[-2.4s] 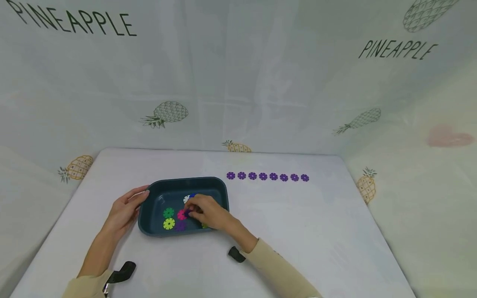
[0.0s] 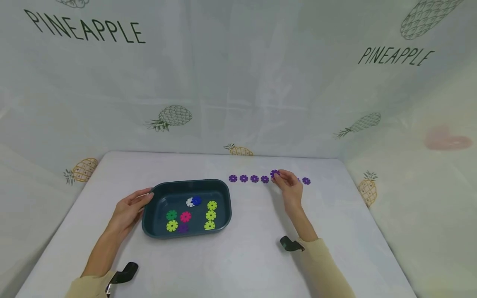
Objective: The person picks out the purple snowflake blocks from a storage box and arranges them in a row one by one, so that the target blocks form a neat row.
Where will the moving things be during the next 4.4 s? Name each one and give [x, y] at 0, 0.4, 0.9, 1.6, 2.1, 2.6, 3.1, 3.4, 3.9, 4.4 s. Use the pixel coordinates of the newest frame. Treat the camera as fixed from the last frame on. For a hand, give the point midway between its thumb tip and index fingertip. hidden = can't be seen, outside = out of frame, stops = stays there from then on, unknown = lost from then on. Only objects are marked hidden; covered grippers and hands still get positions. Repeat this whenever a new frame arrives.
purple snowflake block: [274, 174] [293, 174] [311, 177] [317, 180] stops
right hand: [278, 175] [298, 175] [315, 178] [323, 180] [317, 177] [296, 175] [273, 176] [257, 179] [231, 190] [207, 201]

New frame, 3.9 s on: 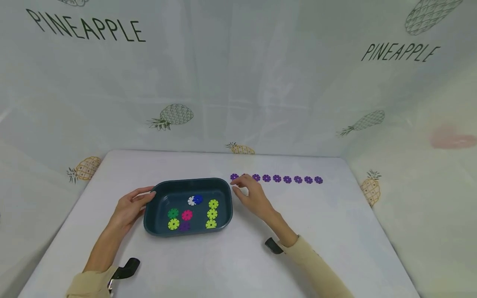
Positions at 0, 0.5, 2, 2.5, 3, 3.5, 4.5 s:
purple snowflake block: [186, 226] [186, 226] [184, 225] [183, 209] [204, 186] [224, 179] [267, 172]
right hand: [233, 189] [209, 200] [181, 229] [182, 212] [204, 190] [226, 179] [270, 173]

